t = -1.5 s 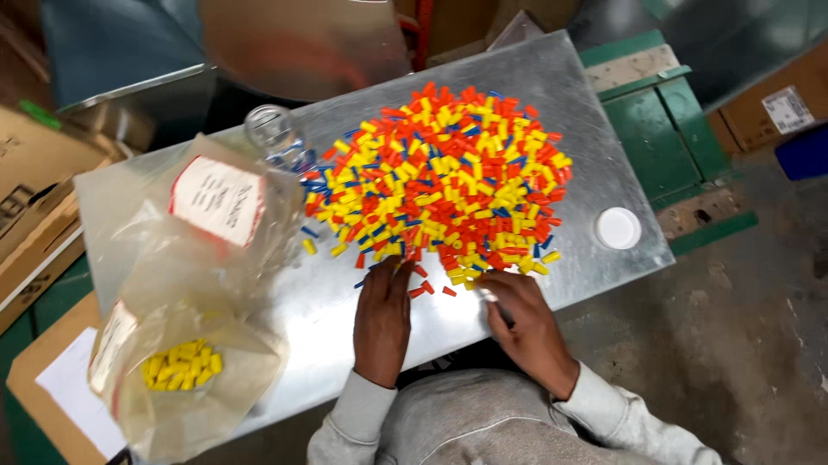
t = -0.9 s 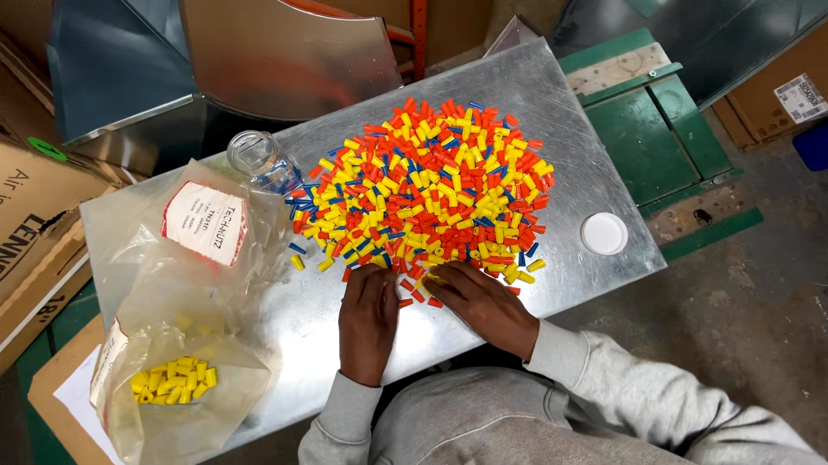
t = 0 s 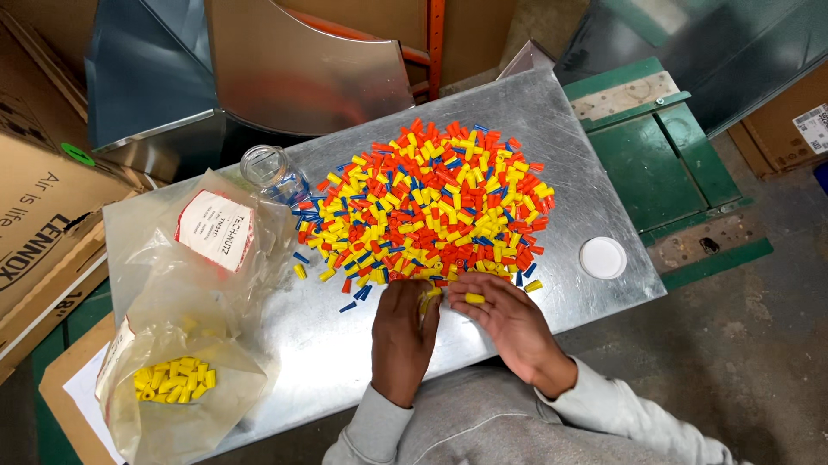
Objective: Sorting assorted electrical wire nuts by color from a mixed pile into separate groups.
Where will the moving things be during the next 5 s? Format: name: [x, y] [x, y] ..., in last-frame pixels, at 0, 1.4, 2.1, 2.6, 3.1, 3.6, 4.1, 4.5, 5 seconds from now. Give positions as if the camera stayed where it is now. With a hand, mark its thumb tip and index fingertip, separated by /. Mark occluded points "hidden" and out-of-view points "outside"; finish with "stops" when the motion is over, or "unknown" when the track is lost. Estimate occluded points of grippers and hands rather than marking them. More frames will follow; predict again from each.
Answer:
handful of yellow wire nuts: [474, 298] [485, 318] [428, 323] [302, 386] hidden hidden hidden hidden hidden
yellow wire nut: [300, 271] [300, 271] [300, 271] [300, 271] [300, 271] [300, 271] [300, 271] [300, 271] [301, 376]
left hand: [433, 298]/[430, 287] [439, 296]/[450, 280] [411, 348]/[417, 324] [323, 435]/[330, 431] [357, 410]/[355, 420] [369, 341]/[372, 325] [228, 411]/[221, 401] [304, 302]/[298, 291] [318, 350]/[313, 340]
right hand: [481, 284]/[457, 279] [487, 302]/[470, 303] [433, 304]/[419, 302] [295, 370]/[282, 386] [246, 348]/[216, 373] [417, 326]/[405, 325] [346, 299]/[329, 291] [336, 296]/[327, 295] [295, 391]/[289, 358]

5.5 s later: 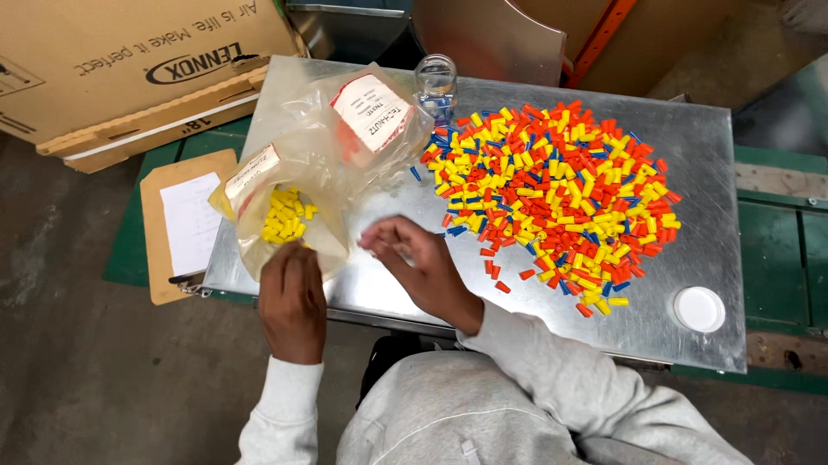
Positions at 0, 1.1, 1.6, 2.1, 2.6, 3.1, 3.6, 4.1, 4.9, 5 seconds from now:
handful of blue wire nuts: hidden hidden [448, 240] [481, 125] [427, 72] hidden hidden hidden hidden hidden
handful of red wire nuts: hidden hidden hidden hidden hidden hidden hidden [498, 218] [574, 230] hidden
left hand: [317, 259]/[314, 258] [445, 246]/[460, 237] [434, 245]/[450, 240] [430, 247]/[434, 227] [430, 179]/[430, 171] [434, 65]/[433, 37] [416, 191]/[424, 175] [448, 137]/[463, 124] [493, 168]/[500, 173] [502, 215]/[511, 213]
right hand: [374, 249]/[368, 235] [472, 281]/[456, 272] [472, 250]/[448, 246] [491, 99]/[472, 106] [476, 2]/[437, 14] [511, 119]/[502, 121] [488, 232]/[479, 226] [491, 210]/[488, 199] [553, 223]/[546, 210] [575, 242]/[569, 230]

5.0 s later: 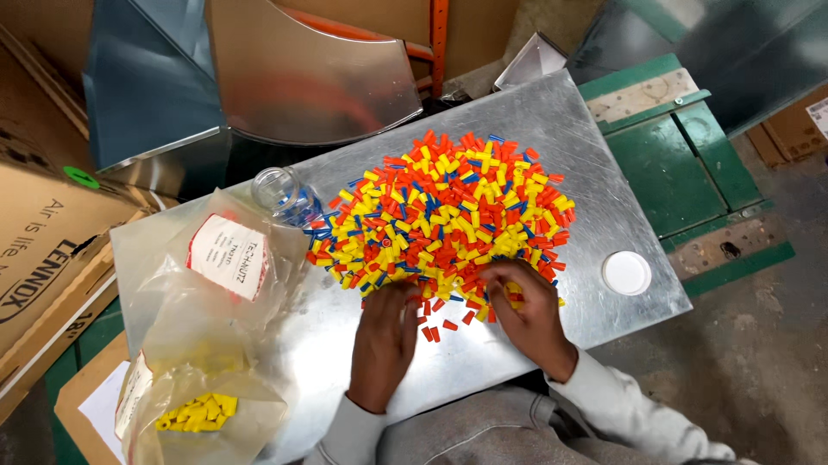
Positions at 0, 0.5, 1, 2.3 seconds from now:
left hand: [405, 301]/[412, 293] [462, 327]/[440, 293] [448, 301]/[432, 290] [436, 354]/[429, 354]
right hand: [485, 285]/[475, 278] [493, 334]/[478, 314] [524, 313]/[507, 313] [441, 325]/[428, 325]

